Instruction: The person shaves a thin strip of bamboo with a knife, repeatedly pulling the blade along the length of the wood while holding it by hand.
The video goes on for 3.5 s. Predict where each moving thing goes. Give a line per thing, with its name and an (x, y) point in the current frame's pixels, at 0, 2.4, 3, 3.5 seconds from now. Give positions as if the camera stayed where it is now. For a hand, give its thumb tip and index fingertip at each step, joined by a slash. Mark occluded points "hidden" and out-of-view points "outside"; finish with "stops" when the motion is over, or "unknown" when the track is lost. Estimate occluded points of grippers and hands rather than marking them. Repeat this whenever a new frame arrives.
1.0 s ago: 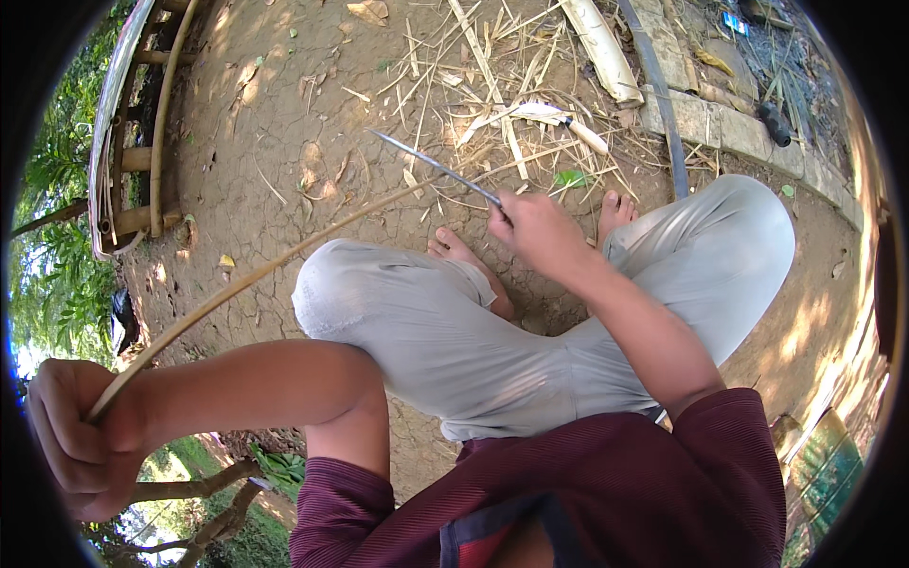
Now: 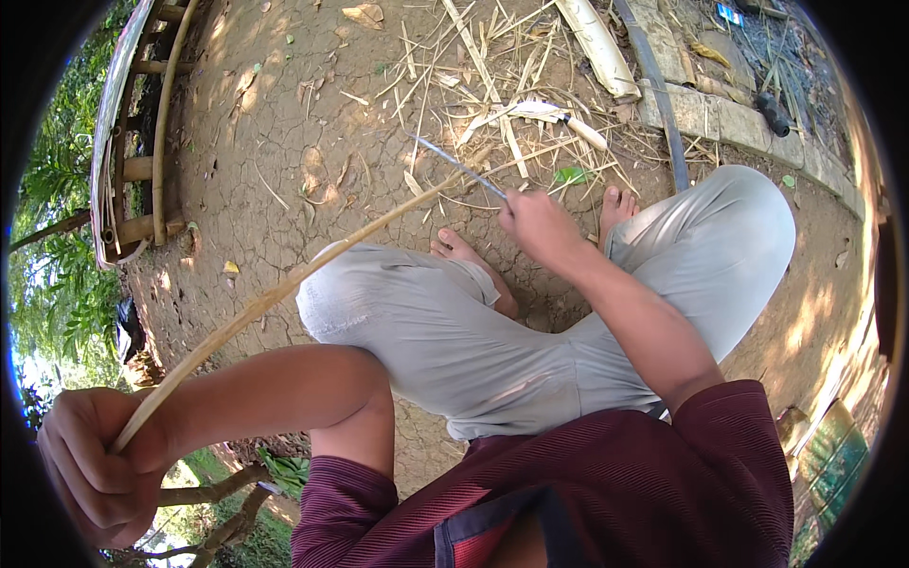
long thin bamboo strip: (327, 256) (284, 238) (279, 251) (290, 259)
machete with reddish wooden handle: (476, 176) (508, 171) stops
right hand: (499, 215)/(508, 215) (529, 204)/(531, 205) (525, 204)/(527, 202) (520, 203)/(526, 203)

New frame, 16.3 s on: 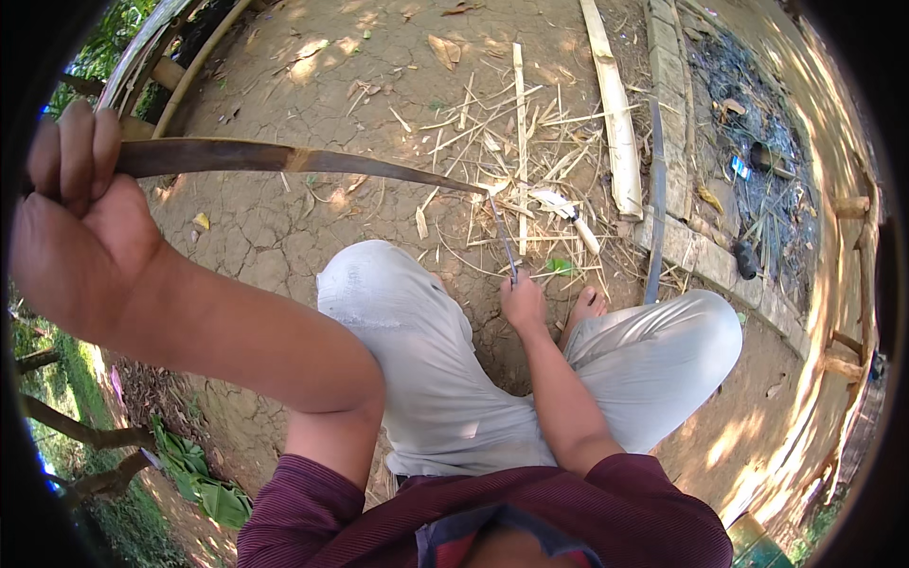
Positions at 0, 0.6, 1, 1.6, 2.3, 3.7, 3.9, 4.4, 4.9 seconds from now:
long thin bamboo strip: (313, 160) (240, 102) (226, 77) (221, 59) (147, 211) (443, 98) (535, 68) outside hidden
machete with reddish wooden handle: (508, 256) (480, 216) (405, 187) (493, 166) (523, 181) (557, 153) (587, 130) (603, 127) (667, 77)
right hand: (509, 279)/(518, 281) (480, 266)/(483, 260) (416, 326)/(435, 255) (474, 312)/(502, 242) (512, 274)/(525, 237) (560, 203)/(567, 192) (568, 180)/(575, 172) (594, 164)/(590, 173) (641, 163)/(659, 138)

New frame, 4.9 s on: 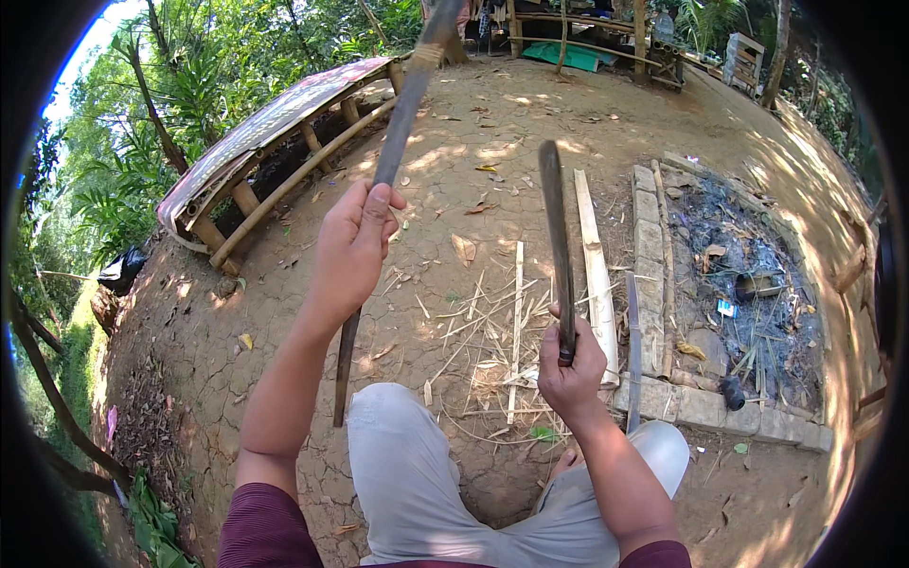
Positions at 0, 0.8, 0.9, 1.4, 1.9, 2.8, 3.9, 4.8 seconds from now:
long thin bamboo strip: (386, 168) (517, 302) (519, 303) (527, 331) (539, 347) (522, 342) (512, 338) (515, 337)
machete with reddish wooden handle: (562, 270) (516, 338) (509, 344) (490, 368) (549, 291) (490, 379) (476, 375) (474, 365)
left hand: (386, 187)/(401, 207) (496, 332)/(508, 329) (496, 339)/(507, 336) (509, 359)/(506, 356) (513, 372)/(511, 378) (499, 370)/(500, 376) (488, 366)/(494, 369) (494, 379)/(502, 386)
right hand: (548, 334)/(559, 314) (545, 369)/(560, 357) (529, 375)/(555, 367) (508, 387)/(551, 375) (568, 322)/(598, 335) (506, 400)/(554, 385) (497, 393)/(538, 386) (497, 388)/(541, 382)

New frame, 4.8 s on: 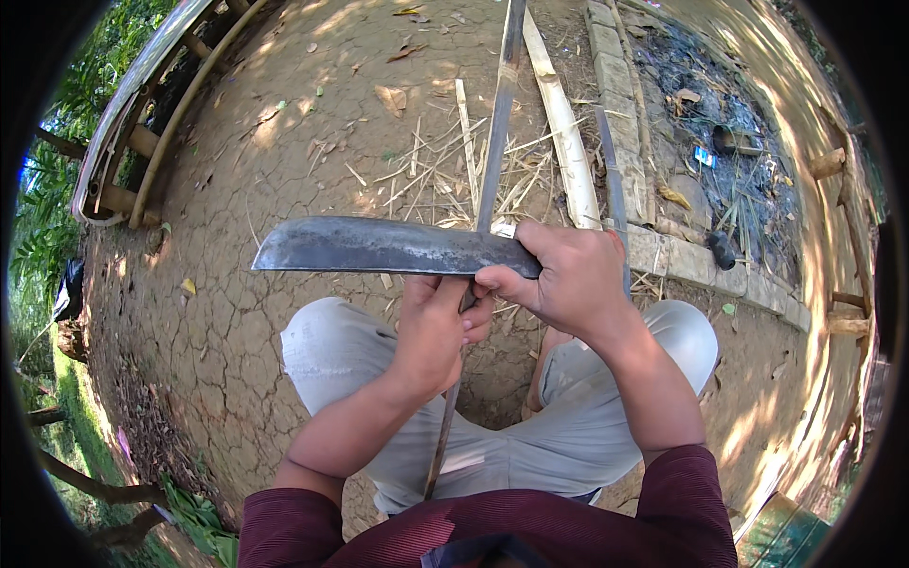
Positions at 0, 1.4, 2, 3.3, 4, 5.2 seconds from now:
long thin bamboo strip: (487, 199) (487, 204) (476, 218) (480, 229) (478, 209) (475, 210)
machete with reddish wooden handle: (433, 250) (442, 257) (463, 203) (608, 90) (436, 247) (451, 251)
left hand: (466, 265)/(480, 275) (462, 267)/(478, 273) (472, 271)/(477, 280) (461, 275)/(462, 282) (446, 261)/(470, 262) (464, 259)/(475, 276)
right hand: (475, 281)/(533, 259) (480, 285)/(537, 264) (527, 203)/(573, 205) (599, 135)/(608, 179) (472, 286)/(524, 266) (479, 276)/(530, 244)

